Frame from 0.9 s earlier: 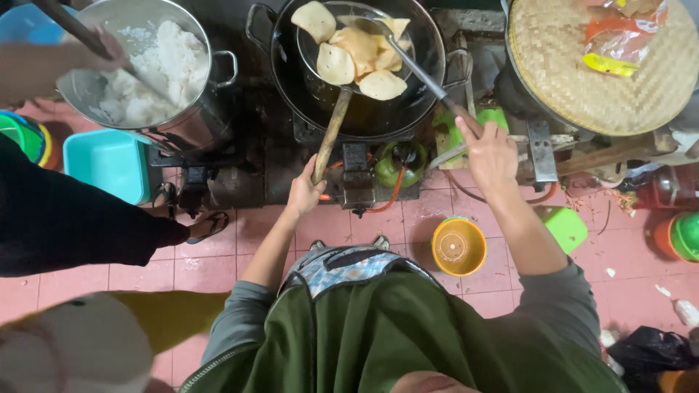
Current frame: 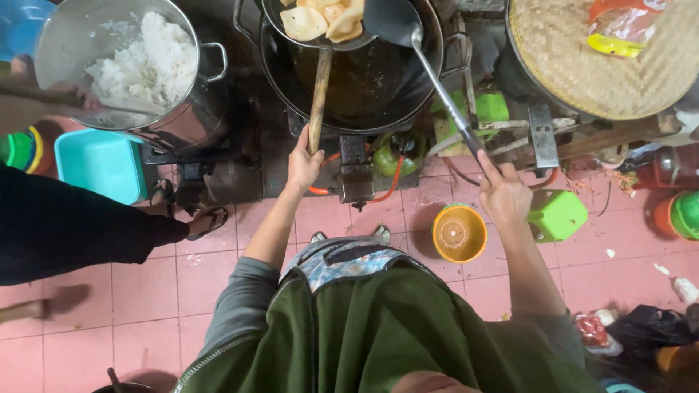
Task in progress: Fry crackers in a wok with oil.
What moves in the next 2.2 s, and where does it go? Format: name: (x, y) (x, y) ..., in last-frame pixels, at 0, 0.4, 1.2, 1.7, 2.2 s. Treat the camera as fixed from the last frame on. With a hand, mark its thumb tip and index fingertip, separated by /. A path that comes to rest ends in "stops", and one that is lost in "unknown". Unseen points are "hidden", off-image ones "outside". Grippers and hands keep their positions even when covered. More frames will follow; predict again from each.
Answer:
wire strainer with wooden handle: (325, 33) (350, 52) (324, 57) (326, 61) (321, 66)
metal spatula with black handle: (428, 71) (435, 59) (409, 39) (410, 12) (387, 81)
bunch of fried crackers: (325, 16) (354, 32) (321, 35) (321, 36) (314, 43)
left hand: (329, 154)/(312, 124) (327, 173)/(318, 142) (309, 188)/(297, 158) (332, 197)/(314, 169) (331, 199)/(316, 172)
right hand: (481, 176)/(479, 153) (482, 150)/(475, 126) (442, 123)/(442, 98) (463, 84)/(460, 57) (417, 113)/(414, 89)

